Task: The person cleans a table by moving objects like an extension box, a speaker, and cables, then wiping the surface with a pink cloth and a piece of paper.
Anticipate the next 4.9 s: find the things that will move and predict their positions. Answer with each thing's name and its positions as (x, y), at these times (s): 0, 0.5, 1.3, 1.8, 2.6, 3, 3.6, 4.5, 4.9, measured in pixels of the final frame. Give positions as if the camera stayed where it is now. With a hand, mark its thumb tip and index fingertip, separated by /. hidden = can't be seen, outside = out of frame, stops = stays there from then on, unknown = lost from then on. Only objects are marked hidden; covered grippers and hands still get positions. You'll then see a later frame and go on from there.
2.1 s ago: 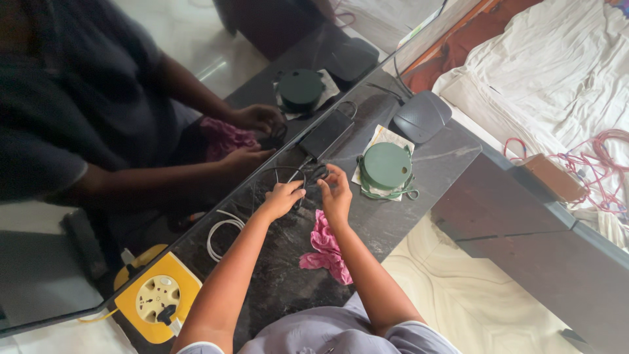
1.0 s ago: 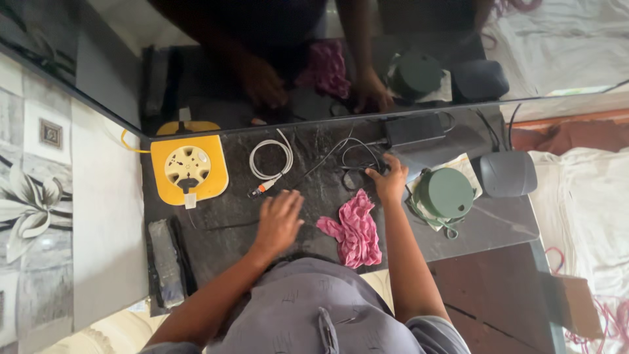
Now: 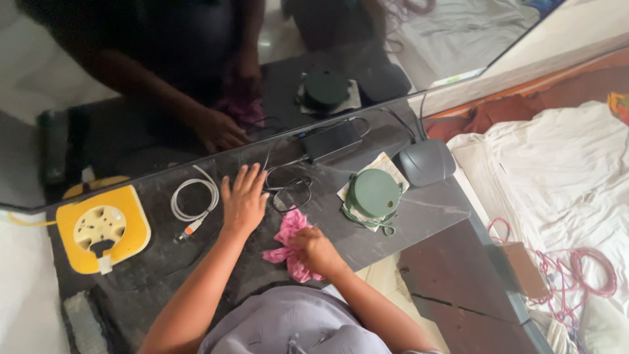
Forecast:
pink cloth: (292, 244) (349, 123) (350, 127) (329, 232) (458, 275) (473, 315) (267, 279) (235, 293) (240, 297)
round green clock: (374, 195) (374, 195) (374, 195) (374, 195) (389, 198) (392, 204) (239, 255) (178, 282) (163, 291)
left hand: (265, 195)/(263, 172) (305, 159)/(305, 150) (307, 176)/(307, 156) (297, 216)/(299, 187) (408, 235)/(420, 188) (404, 228)/(411, 182) (222, 279)/(241, 230) (161, 303)/(157, 261) (140, 321)/(124, 289)
right hand: (299, 254)/(287, 241) (355, 129)/(352, 114) (348, 147)/(344, 137) (324, 264)/(310, 249) (456, 302)/(453, 286) (463, 340)/(463, 325) (288, 280)/(275, 259) (263, 288)/(257, 265) (271, 292)/(264, 270)

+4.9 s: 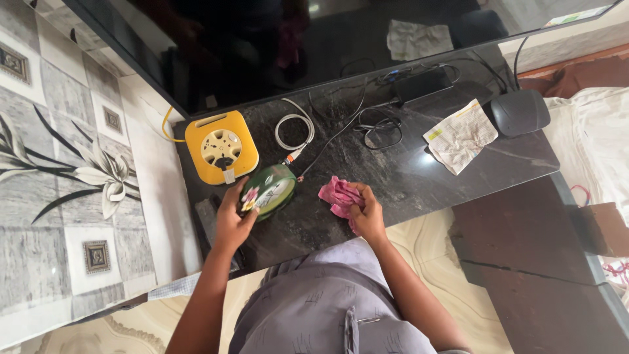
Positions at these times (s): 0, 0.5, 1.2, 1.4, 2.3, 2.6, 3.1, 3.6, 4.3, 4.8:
pink cloth: (340, 197) (320, 202) (327, 168) (303, 204) (346, 215) (337, 185) (326, 109) (419, 162) (475, 205) (376, 170)
round green clock: (267, 192) (264, 202) (261, 208) (253, 200) (246, 198) stops
left hand: (256, 207)/(247, 178) (254, 220)/(244, 204) (254, 228)/(239, 214) (249, 222)/(234, 210) (335, 162)/(328, 141) (319, 133)/(315, 132) (305, 134)/(294, 127) (311, 136)/(303, 125) (399, 157)/(408, 138) (378, 135)/(382, 118)
right hand: (357, 205)/(352, 185) (337, 219)/(328, 202) (317, 183)/(307, 169) (300, 222)/(287, 213) (334, 235)/(323, 224) (330, 201)/(314, 187) (322, 119)/(315, 103) (412, 181)/(421, 156) (467, 229)/(473, 215) (370, 193)/(360, 183)

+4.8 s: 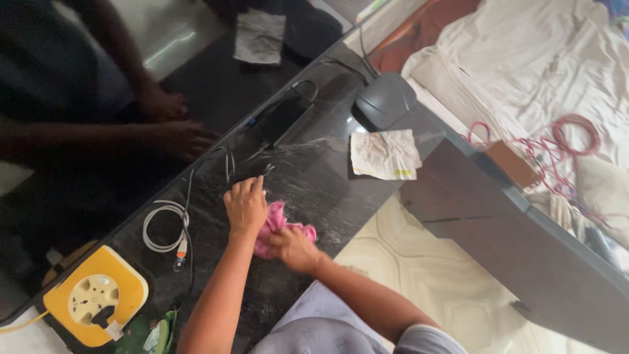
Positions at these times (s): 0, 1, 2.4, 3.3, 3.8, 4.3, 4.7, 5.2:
pink cloth: (280, 228) (345, 228) (343, 150) (455, 135) (271, 257) (400, 83) (386, 245) (308, 143)
piece of newspaper: (384, 154) (384, 154) (255, 197) (253, 287) outside (281, 278) (304, 245) (288, 217)
left hand: (263, 195)/(258, 178) (362, 180)/(376, 155) (223, 212)/(225, 209) (224, 344)/(231, 328) outside (293, 318)/(288, 314) (310, 287)/(296, 285) (292, 259)/(276, 258)
right hand: (284, 255)/(269, 250) (327, 249)/(320, 241) (352, 177)/(347, 163) (444, 155)/(453, 132) (295, 270)/(281, 264) (413, 100)/(405, 83) (385, 216)/(364, 224) (322, 164)/(314, 162)

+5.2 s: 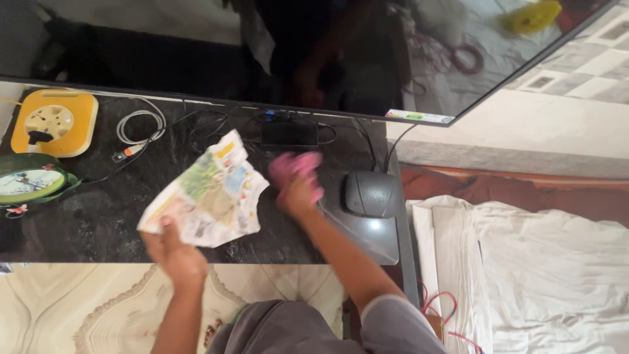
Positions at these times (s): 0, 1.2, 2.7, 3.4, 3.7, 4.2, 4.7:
pink cloth: (296, 171) (334, 127) (199, 169) (53, 271) (102, 185) (159, 218) (202, 243)
piece of newspaper: (209, 197) (212, 213) (16, 337) outside outside outside (1, 287)
left hand: (165, 219)/(159, 209) (175, 236)/(174, 231) outside outside outside outside outside
right hand: (291, 195)/(287, 188) (321, 140)/(318, 130) (206, 188)/(190, 169) (80, 278)/(64, 280) (113, 188)/(97, 187) (37, 252)/outside (219, 253)/(203, 259)

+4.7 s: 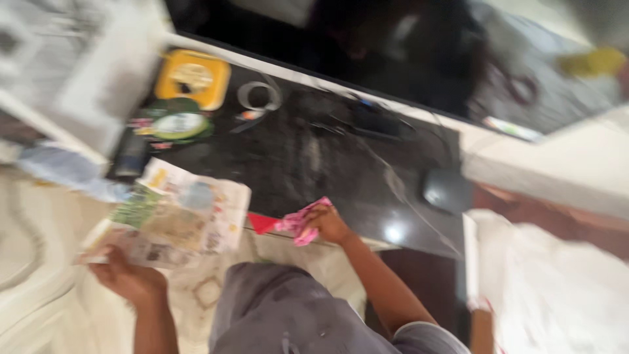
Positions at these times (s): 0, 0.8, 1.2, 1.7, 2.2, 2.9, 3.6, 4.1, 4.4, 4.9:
pink cloth: (303, 220) (444, 340) (443, 333) (444, 322) (441, 319) (429, 253) (456, 304) (464, 325) (445, 300) (474, 195)
piece of newspaper: (175, 216) (343, 208) (340, 208) (363, 230) (362, 236) (296, 214) (344, 211) (336, 221) (332, 223) (344, 211)
left hand: (113, 251)/(93, 242) (314, 200)/(323, 193) (313, 192)/(309, 184) (360, 241)/(359, 229) (357, 235)/(349, 227) (290, 199)/(298, 191) (351, 225)/(350, 201) (341, 213)/(338, 212) (336, 212)/(330, 218) (346, 201)/(337, 205)
right hand: (315, 232)/(303, 234) (456, 343)/(458, 324) (457, 347)/(457, 319) (454, 335)/(456, 310) (452, 334)/(453, 309) (440, 268)/(449, 247) (464, 317)/(474, 305) (475, 339)/(485, 326) (460, 315)/(467, 297) (478, 203)/(492, 192)

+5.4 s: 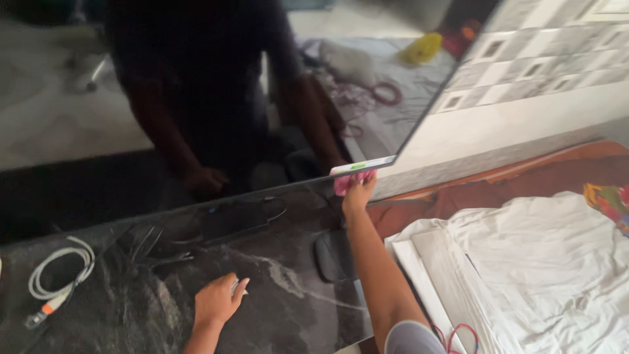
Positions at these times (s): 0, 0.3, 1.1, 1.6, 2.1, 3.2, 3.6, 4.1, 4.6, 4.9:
pink cloth: (352, 182) hidden hidden hidden hidden (224, 156) (296, 170) (308, 322) (282, 322) (264, 304)
piece of newspaper: (239, 289) (244, 285) (124, 301) (119, 279) (127, 265) (147, 275) (144, 290) outside outside outside
left hand: (244, 277)/(231, 285) (252, 276)/(239, 280) (127, 291)/(118, 300) (116, 271)/(116, 280) (119, 258)/(123, 266) (153, 270)/(142, 276) (143, 281)/(132, 288) (171, 352)/outside outside outside
right hand: (353, 176)/(371, 166) (348, 151)/(361, 140) (210, 182)/(220, 166) (148, 189)/(156, 168) (110, 182)/(94, 172) (244, 160)/(238, 156) (303, 179)/(291, 175) (335, 320)/(327, 286) (299, 345)/(280, 328) (267, 337)/(239, 326)

